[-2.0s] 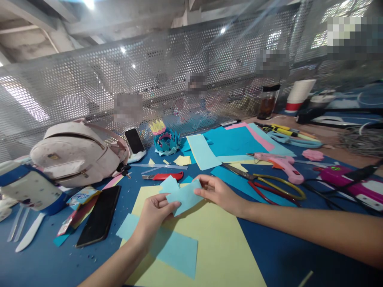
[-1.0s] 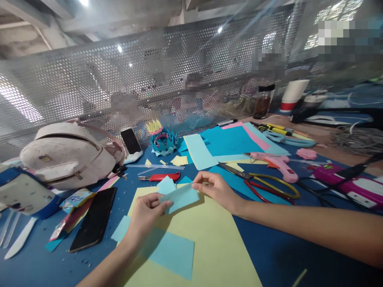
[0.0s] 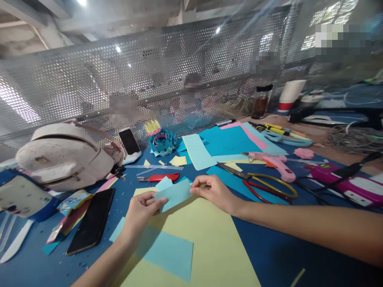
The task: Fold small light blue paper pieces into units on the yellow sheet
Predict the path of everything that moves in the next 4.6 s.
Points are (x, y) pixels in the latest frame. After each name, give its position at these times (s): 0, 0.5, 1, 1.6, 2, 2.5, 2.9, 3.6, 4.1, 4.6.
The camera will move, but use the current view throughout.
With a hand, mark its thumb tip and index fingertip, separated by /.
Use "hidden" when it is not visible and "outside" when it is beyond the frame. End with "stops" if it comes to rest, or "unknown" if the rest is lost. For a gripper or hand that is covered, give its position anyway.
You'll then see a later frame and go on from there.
light blue paper piece: (174, 195) (172, 190) (178, 207) (189, 235) (190, 232) (190, 232) (190, 231) (187, 225) (185, 222) (184, 218)
left hand: (169, 196)/(165, 199) (164, 190)/(162, 191) (170, 196)/(174, 186) (187, 219)/(183, 221) (185, 217)/(185, 220) (186, 216)/(185, 220) (186, 217)/(184, 221) (182, 213)/(175, 223) (179, 208)/(170, 219) (175, 204)/(165, 217)
right hand: (186, 191)/(193, 192) (187, 189)/(191, 193) (190, 203)/(194, 205) (188, 224)/(186, 224) (187, 219)/(188, 221) (187, 220)/(190, 221) (187, 221)/(190, 222) (184, 217)/(191, 213) (185, 210)/(192, 209) (185, 204)/(197, 207)

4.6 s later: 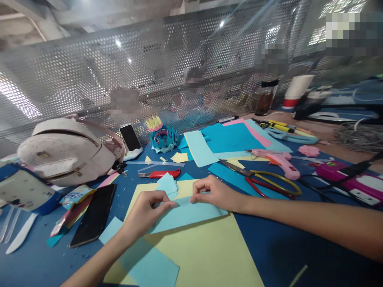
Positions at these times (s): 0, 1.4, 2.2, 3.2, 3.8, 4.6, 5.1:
light blue paper piece: (186, 214) (188, 221) (183, 206) (187, 207) (189, 208) (187, 207) (184, 204)
left hand: (177, 201)/(166, 213) (187, 201)/(188, 194) (189, 205)/(181, 202) (187, 202)/(181, 208) (187, 203)/(183, 211) (185, 200)/(181, 209) (181, 197)/(177, 205)
right hand: (187, 201)/(199, 203) (189, 216)/(186, 216) (187, 212)/(192, 203) (189, 212)/(188, 200) (187, 203)/(197, 201) (187, 194)/(195, 198) (184, 198)/(197, 206)

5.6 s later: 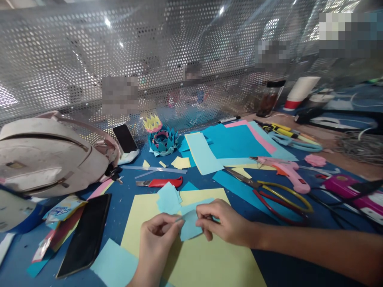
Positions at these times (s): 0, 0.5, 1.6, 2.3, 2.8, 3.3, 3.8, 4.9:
light blue paper piece: (190, 226) (187, 222) (189, 236) (194, 246) (191, 249) (192, 250) (192, 249) (186, 233)
left hand: (185, 218)/(180, 225) (182, 216)/(177, 224) (190, 225)/(179, 224) (179, 227)/(172, 230) (187, 235)/(189, 233) (188, 232)/(190, 235) (188, 234)/(185, 235) (186, 225)/(171, 236)
right hand: (194, 221)/(207, 233) (194, 230)/(206, 234) (200, 213)/(194, 216) (188, 237)/(193, 231) (189, 236)/(192, 236) (190, 238)/(192, 237) (190, 234)/(193, 236) (189, 228)/(200, 224)

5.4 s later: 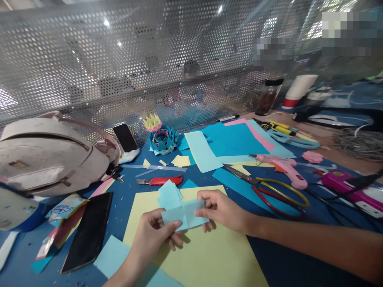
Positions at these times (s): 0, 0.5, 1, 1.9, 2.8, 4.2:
light blue paper piece: (184, 216) (187, 212) (175, 195) (168, 196) hidden hidden
light blue paper piece: (192, 207) (192, 207) (192, 207) (193, 211) (188, 226) (182, 223)
left hand: (184, 218)/(178, 229) (180, 214)/(179, 225) (194, 234)/(205, 232) (179, 227)/(190, 225) (190, 229)/(183, 233) (185, 219)/(187, 233)
right hand: (191, 216)/(202, 212) (194, 197)/(198, 201) (178, 194)/(174, 183) (202, 214)/(200, 208) (183, 224)/(184, 203) (182, 225)/(183, 213)

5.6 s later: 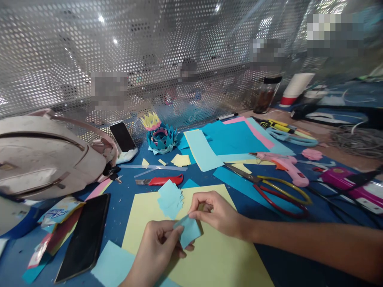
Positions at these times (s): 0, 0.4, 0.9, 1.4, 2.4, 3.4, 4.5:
light blue paper piece: (188, 230) (188, 230) (184, 226) (182, 224) (191, 241) (185, 238) (190, 237)
left hand: (188, 221)/(193, 242) (189, 221)/(194, 242) (183, 219)/(189, 238) (183, 220)/(186, 241) (191, 230)/(197, 253) (186, 221)/(169, 228) (186, 221)/(186, 224)
right hand: (187, 215)/(192, 217) (186, 210)/(191, 211) (187, 217)/(199, 224) (189, 227)/(206, 238) (189, 228)/(211, 252) (190, 224)/(190, 222) (187, 228)/(188, 226)

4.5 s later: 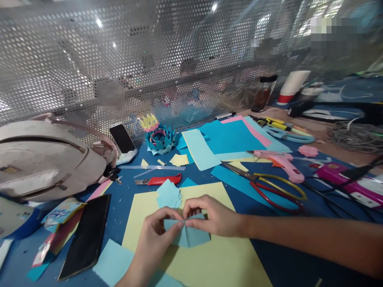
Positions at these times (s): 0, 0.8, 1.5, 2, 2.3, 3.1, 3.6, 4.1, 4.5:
light blue paper piece: (187, 234) (187, 234) (187, 234) (186, 234) (186, 230) (181, 216) (180, 216) (179, 210) (179, 211)
left hand: (183, 218)/(183, 221) (182, 220)/(183, 224) (184, 221)/(183, 224) (183, 221)/(182, 218) (183, 222)/(176, 225) (178, 214)/(172, 217) (176, 210)/(165, 222) (180, 215)/(177, 213) (180, 214)/(176, 216)
right hand: (184, 225)/(185, 223) (185, 226)/(186, 224) (184, 227)/(187, 225) (184, 224)/(186, 222) (183, 222)/(188, 218) (183, 208)/(190, 207) (182, 208)/(193, 207) stops

